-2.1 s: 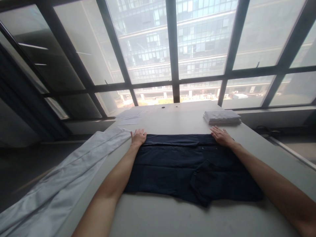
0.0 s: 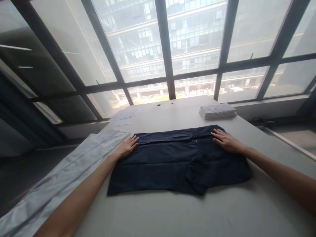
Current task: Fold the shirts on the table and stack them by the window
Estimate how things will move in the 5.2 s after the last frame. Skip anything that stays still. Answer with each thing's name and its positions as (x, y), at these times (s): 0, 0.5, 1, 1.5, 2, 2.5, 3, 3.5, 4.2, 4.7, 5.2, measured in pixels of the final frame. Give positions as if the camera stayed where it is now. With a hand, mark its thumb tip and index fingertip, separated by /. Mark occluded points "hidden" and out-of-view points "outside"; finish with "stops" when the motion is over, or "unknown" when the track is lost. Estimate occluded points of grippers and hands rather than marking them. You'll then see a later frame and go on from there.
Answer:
dark navy shirt: (179, 159) (176, 154) (177, 154) (177, 154) (177, 154) (177, 154) (177, 154) (177, 154) (175, 156) (177, 155) (174, 148)
left hand: (138, 143)/(139, 137) (134, 142)/(136, 137) (149, 143)/(149, 138) (148, 141)/(147, 136) unknown
right hand: (213, 140)/(210, 133) (209, 136)/(206, 130) (210, 136)/(207, 131) (214, 132)/(214, 128) (209, 136)/(210, 130) (212, 133)/(214, 128) (213, 133)/(214, 128) (216, 133)/(212, 130) (226, 172)/(227, 163) unknown

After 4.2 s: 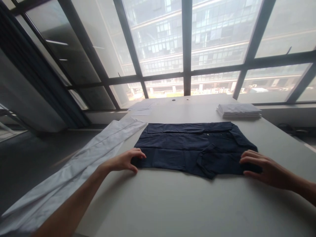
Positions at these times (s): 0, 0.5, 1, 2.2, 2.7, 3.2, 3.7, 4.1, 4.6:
dark navy shirt: (191, 147) (192, 148) (191, 140) (191, 136) stops
left hand: (140, 172)/(146, 159) (132, 162)/(139, 161) (136, 143)/(137, 143) (155, 133)/(157, 129) (191, 155)/(191, 141) (191, 154)/(191, 142) (170, 147)/(171, 138) (151, 141)/(149, 135) (176, 153)/(178, 144)

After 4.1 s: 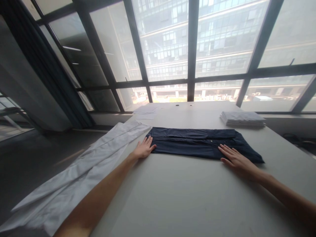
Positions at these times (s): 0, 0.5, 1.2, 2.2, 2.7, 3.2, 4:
left hand: (155, 144)/(153, 138) (180, 158)/(182, 149) (162, 144)/(153, 139) (162, 142)/(159, 134) (179, 160)/(182, 150) (178, 160)/(182, 149) (208, 151)/(211, 145)
right hand: (221, 160)/(217, 148) (214, 162)/(210, 149) (214, 162)/(210, 150) (224, 157)/(223, 147) (215, 163)/(209, 151) (214, 165)/(206, 153) (211, 172)/(201, 157)

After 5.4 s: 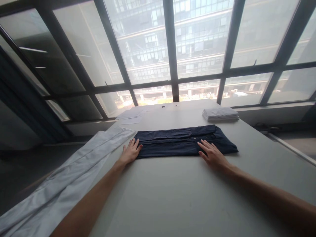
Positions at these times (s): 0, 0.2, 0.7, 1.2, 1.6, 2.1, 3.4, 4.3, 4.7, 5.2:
dark navy shirt: (178, 142) (178, 142) (178, 142) (178, 142) (178, 140) (176, 141) (166, 141) stops
left hand: (141, 144)/(139, 139) (147, 145)/(146, 139) (152, 144)/(149, 137) (198, 139)/(198, 133) (199, 140)/(199, 135) (199, 140)/(199, 135) (183, 130)/(181, 125) (195, 139)/(190, 132) (184, 132)/(186, 129) (199, 131)/(199, 127)
right hand: (200, 152)/(198, 143) (203, 150)/(200, 145) (212, 140)/(209, 135) (223, 134)/(228, 136) (221, 134)/(223, 136) (218, 129)/(217, 131) (193, 133)/(191, 128) (192, 129)/(192, 126) (192, 136)/(192, 129) (190, 145)/(191, 136)

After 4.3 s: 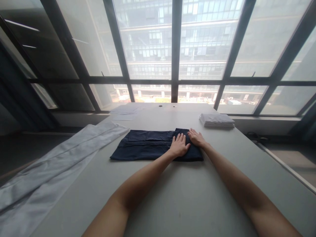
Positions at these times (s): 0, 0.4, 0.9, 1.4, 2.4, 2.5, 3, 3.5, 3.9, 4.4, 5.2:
left hand: (190, 144)/(186, 136) (180, 136)/(182, 132) (195, 136)/(195, 132) (161, 129)/(160, 125) (131, 135)/(128, 135) (142, 133)/(142, 132) (181, 169)/(185, 157) stops
right hand: (188, 133)/(188, 130) (188, 140)/(188, 133) (184, 150)/(186, 141) (185, 151)/(186, 142) (180, 156)/(176, 147) (180, 156)/(176, 146) (188, 139)/(184, 138) (196, 127)/(194, 124) (192, 131)/(186, 132) (199, 127)/(193, 126) (197, 127)/(194, 125)

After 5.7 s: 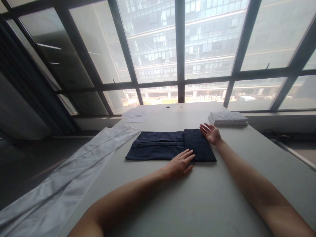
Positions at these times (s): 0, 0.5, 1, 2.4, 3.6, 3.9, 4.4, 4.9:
right hand: (209, 125)/(206, 123) (200, 129)/(199, 127) (194, 135)/(193, 130) (193, 132)/(195, 130) (209, 123)/(203, 123) (216, 122)/(203, 123) (221, 123)/(205, 122) (221, 126)/(208, 123)

